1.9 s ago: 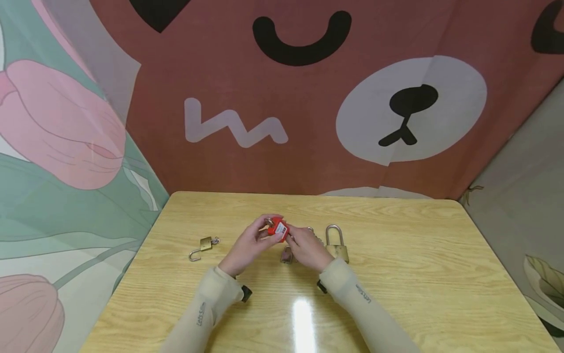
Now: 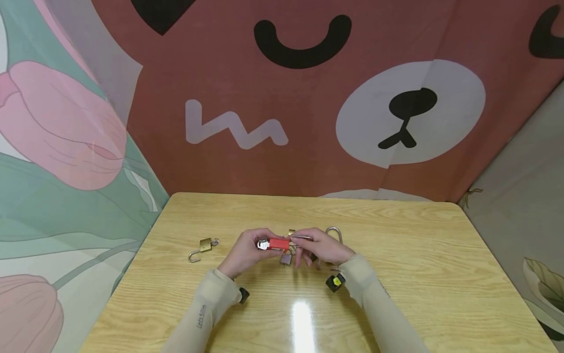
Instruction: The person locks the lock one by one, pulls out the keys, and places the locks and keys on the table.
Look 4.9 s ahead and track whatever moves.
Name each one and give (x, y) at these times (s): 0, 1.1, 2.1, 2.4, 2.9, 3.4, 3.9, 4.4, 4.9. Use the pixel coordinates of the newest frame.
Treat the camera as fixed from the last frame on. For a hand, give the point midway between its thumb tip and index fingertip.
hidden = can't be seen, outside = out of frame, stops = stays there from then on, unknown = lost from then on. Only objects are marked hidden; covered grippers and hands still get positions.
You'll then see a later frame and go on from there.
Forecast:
red padlock: (279, 244) (281, 245) (277, 243) (278, 243) (284, 247) (289, 242) (292, 240) (294, 239) (311, 227)
silver key with ring: (264, 244) (266, 245) hidden hidden hidden hidden (278, 244) (278, 243) (262, 234)
left hand: (285, 248) (288, 243) (285, 240) (288, 241) (294, 243) (290, 235) (283, 239) (282, 239) (263, 232)
right hand: (291, 244) (291, 238) (285, 229) (285, 228) (287, 230) (288, 230) (292, 228) (296, 227) (313, 219)

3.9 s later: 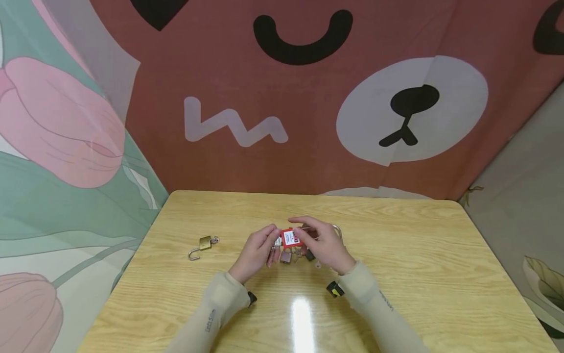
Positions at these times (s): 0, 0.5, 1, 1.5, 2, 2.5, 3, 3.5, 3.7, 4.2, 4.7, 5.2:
red padlock: (292, 238) (296, 239) (310, 228) (308, 231) (302, 232) (299, 236) (296, 245) (275, 238) (270, 238) (267, 239) (268, 242) (270, 244)
silver key with ring: (278, 242) (279, 242) (261, 233) (261, 247) (262, 259) stops
left hand: (283, 238) (282, 237) (263, 230) (262, 241) (264, 253) (283, 236) (300, 240) (282, 231) (276, 233) (271, 238) (272, 242) (274, 243)
right hand: (292, 226) (297, 225) (313, 218) (309, 220) (306, 223) (301, 224) (293, 227) (291, 230) (286, 233) (273, 242) (272, 248) (272, 249)

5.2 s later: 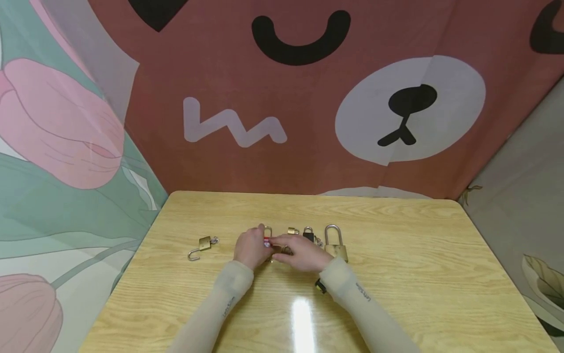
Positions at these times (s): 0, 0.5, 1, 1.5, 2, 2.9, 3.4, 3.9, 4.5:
medium brass padlock: (204, 243) (204, 243) (205, 242) (206, 241) (240, 234) (302, 234) (303, 236) stops
small silver key: (214, 240) (214, 240) (214, 240) (214, 238) (252, 235) hidden hidden hidden hidden
left hand: (273, 243) (266, 239) (215, 241) (210, 244) (248, 237) (292, 250) (292, 240) (288, 241) (292, 240)
right hand: (272, 249) (273, 248) (257, 247) (251, 256) (263, 236) (300, 230) (302, 233) (298, 235) (297, 236)

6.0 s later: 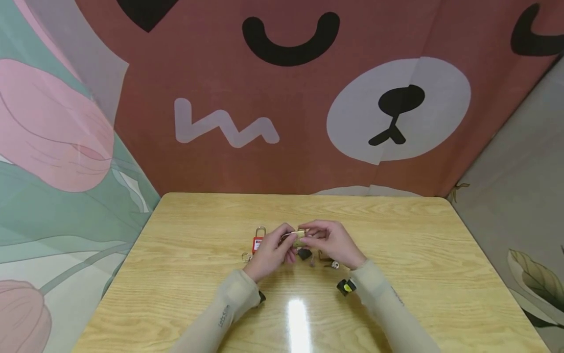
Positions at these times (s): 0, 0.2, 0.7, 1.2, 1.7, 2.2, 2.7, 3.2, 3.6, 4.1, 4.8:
medium brass padlock: (299, 238) (299, 240) (300, 237) (299, 238) (302, 240) (305, 242) (312, 243) (313, 247) (319, 252) (339, 238) (349, 242)
small silver key: (308, 234) (310, 236) (327, 230) (351, 239) (356, 255) (359, 257) hidden hidden hidden hidden hidden
left hand: (301, 238) (302, 239) (303, 237) (303, 238) (304, 240) (308, 243) (315, 248) (317, 249) (321, 252) (335, 252) (345, 259)
right hand: (302, 236) (308, 238) (330, 232) (354, 236) (357, 252) (351, 242) (317, 245) (314, 246) (315, 251) (338, 236) (348, 242)

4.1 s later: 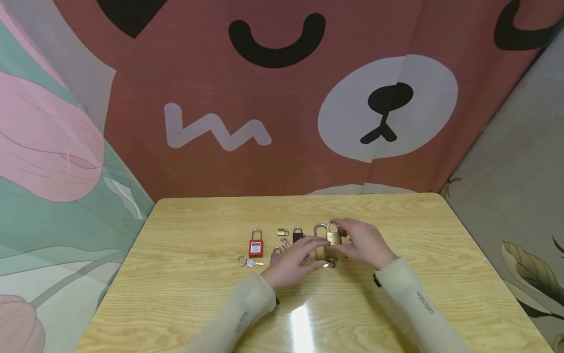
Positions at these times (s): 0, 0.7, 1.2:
medium brass padlock: (334, 237) (344, 240) (344, 243)
left hand: (331, 252) (341, 258) unknown
right hand: (333, 235) (344, 241) (344, 243)

